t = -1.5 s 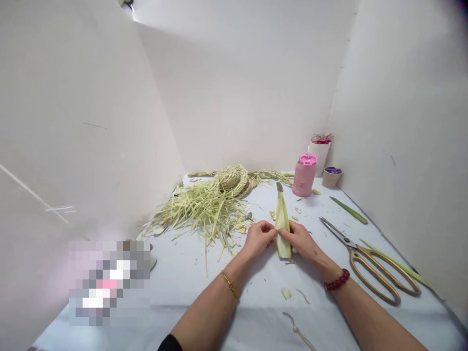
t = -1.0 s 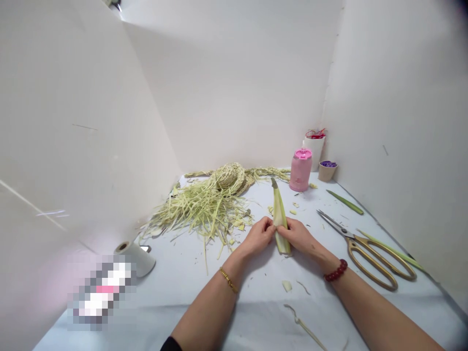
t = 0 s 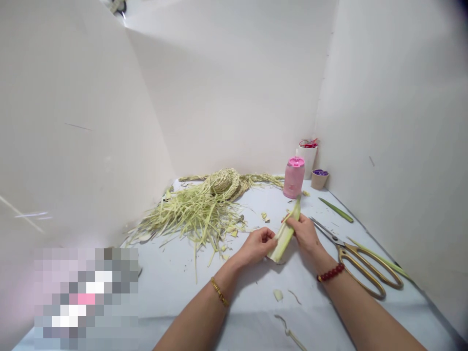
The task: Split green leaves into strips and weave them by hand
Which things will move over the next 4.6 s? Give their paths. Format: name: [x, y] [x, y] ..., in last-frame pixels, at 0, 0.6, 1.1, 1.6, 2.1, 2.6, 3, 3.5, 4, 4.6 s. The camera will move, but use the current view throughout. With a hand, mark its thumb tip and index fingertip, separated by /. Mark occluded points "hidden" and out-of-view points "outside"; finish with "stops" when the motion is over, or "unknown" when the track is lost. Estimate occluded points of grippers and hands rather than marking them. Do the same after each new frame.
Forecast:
wide pale green leaf: [284, 237] [288, 233] [284, 235] [286, 235] [287, 243] [269, 216] [277, 218] [271, 216] [271, 219] [272, 221]
thin pale leaf strips: hidden hidden hidden hidden hidden hidden [262, 207] [259, 216] [263, 218] [263, 220]
left hand: [280, 242]/[275, 243] [277, 244]/[272, 244] [271, 242]/[269, 242] [271, 245]/[269, 244] [271, 247]/[271, 247] [265, 226]/[261, 228] [268, 226]/[264, 228] [270, 228]/[264, 229] [264, 230]/[262, 233] [268, 231]/[264, 235]
right hand: [287, 222]/[287, 219] [306, 211]/[308, 211] [304, 211]/[304, 208] [309, 205]/[309, 206] [305, 204]/[303, 206] [273, 220]/[275, 224] [276, 230]/[276, 233] [273, 229]/[279, 234] [273, 231]/[272, 233] [271, 234]/[269, 235]

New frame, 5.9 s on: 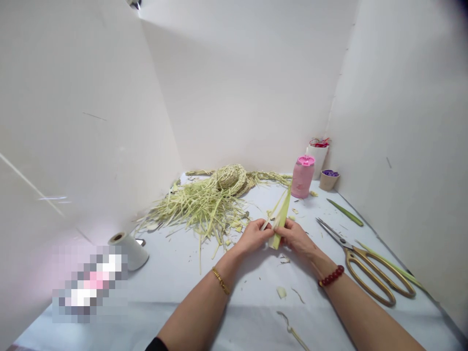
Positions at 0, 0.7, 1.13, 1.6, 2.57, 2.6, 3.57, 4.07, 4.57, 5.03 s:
wide pale green leaf: [282, 220] [283, 221] [288, 226] [292, 235] [289, 212] [290, 212] [277, 216] [281, 216] [289, 222] [294, 230]
thin pale leaf strips: [270, 217] [273, 223] [276, 226] [281, 225] [262, 214] [260, 216] [267, 217] [270, 217] [275, 225] [275, 225]
left hand: [275, 233]/[270, 234] [278, 233]/[273, 234] [281, 240]/[276, 238] [278, 246]/[273, 243] [273, 221]/[269, 223] [272, 222]/[268, 222] [274, 231]/[267, 232] [278, 231]/[274, 230] [280, 241]/[275, 241] [275, 245]/[268, 242]
right hand: [273, 229]/[271, 227] [277, 231]/[274, 224] [282, 225]/[282, 220] [307, 212]/[310, 212] [282, 223]/[286, 229] [282, 222]/[286, 229] [274, 229]/[273, 232] [276, 229]/[274, 229] [283, 222]/[282, 219] [330, 205]/[333, 207]

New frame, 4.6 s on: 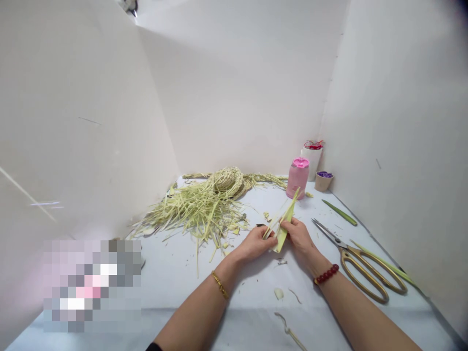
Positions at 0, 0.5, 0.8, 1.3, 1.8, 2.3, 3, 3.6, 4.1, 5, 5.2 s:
wide pale green leaf: [286, 223] [291, 231] [271, 214] [293, 214] [271, 212] [277, 214] [279, 215] [286, 226] [277, 217] [290, 218] [290, 218]
thin pale leaf strips: [272, 226] [272, 227] [260, 220] [261, 215] [260, 221] [262, 221] [265, 220] [267, 224] [259, 220] [264, 217] [272, 224]
left hand: [277, 243]/[272, 242] [273, 246]/[265, 244] [269, 232]/[264, 232] [269, 234]/[266, 231] [269, 226]/[264, 229] [272, 229]/[265, 232] [275, 233]/[271, 231] [274, 239]/[270, 238] [269, 230]/[263, 232] [273, 227]/[269, 230] [280, 234]/[273, 238]
right hand: [279, 224]/[279, 220] [325, 205]/[328, 207] [280, 222]/[281, 224] [285, 230]/[287, 235] [267, 229]/[274, 236] [271, 232]/[272, 236] [270, 231]/[269, 232] [287, 218]/[287, 215] [308, 205]/[307, 209] [270, 222]/[266, 228] [269, 222]/[263, 225]

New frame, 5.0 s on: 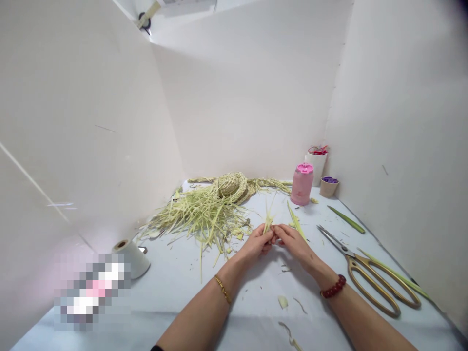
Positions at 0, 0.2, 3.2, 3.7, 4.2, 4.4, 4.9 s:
thin pale leaf strips: [268, 222] [276, 229] hidden [251, 233] [267, 225] [267, 237] [278, 226]
left hand: [278, 232]/[273, 235] [284, 240]/[278, 244] [255, 217]/[266, 212] unknown
right hand: [274, 227]/[270, 234] [274, 227]/[267, 230] [243, 211]/[241, 201] [247, 233]/[239, 219] [241, 216]/[236, 209] [259, 203]/[254, 206] [302, 204]/[295, 208]

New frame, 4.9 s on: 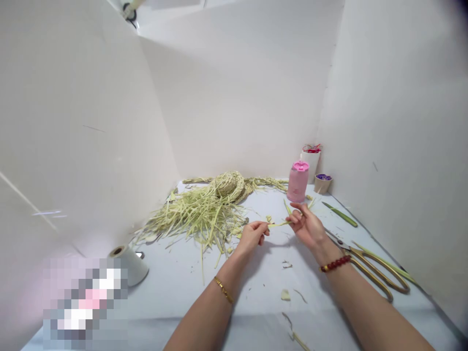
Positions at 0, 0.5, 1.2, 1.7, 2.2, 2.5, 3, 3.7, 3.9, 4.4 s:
thin pale leaf strips: [277, 224] [274, 228] [269, 233] [271, 231] [290, 243] [270, 225] [282, 226] [275, 236] [279, 246] [268, 232]
left hand: [266, 223]/[269, 227] [273, 231]/[271, 222] [265, 224]/[262, 228] [269, 228]/[269, 236] [259, 223]/[260, 229] [271, 226]/[271, 233] [278, 233]/[280, 242] [268, 225]/[270, 233] [264, 221]/[265, 220] [266, 219]/[266, 225]
right hand: [300, 202]/[294, 206] [275, 219]/[272, 220] [278, 220]/[280, 218] [275, 222]/[275, 217] [293, 215]/[297, 209] [274, 220]/[272, 228] [295, 207]/[295, 214] [280, 221]/[279, 226] [276, 229]/[278, 235] [270, 237]/[270, 245]

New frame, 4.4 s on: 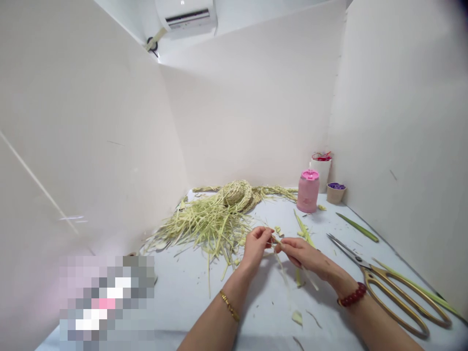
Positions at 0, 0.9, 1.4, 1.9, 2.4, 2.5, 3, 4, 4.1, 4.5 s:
left hand: [274, 229]/[274, 235] [284, 239]/[282, 246] [284, 239]/[282, 239] [283, 238]/[278, 239] [281, 243]/[284, 248] [282, 245]/[284, 249] [282, 240]/[280, 237] [283, 240]/[280, 240] [285, 242]/[282, 242] [281, 237]/[277, 241]
right hand: [279, 248]/[279, 257] [283, 239]/[282, 238] [285, 235]/[285, 239] [282, 236]/[281, 240] [283, 238]/[293, 251] [283, 240]/[292, 250] [279, 239]/[287, 245] [284, 235]/[285, 241] [284, 236]/[284, 242] [287, 234]/[281, 229]

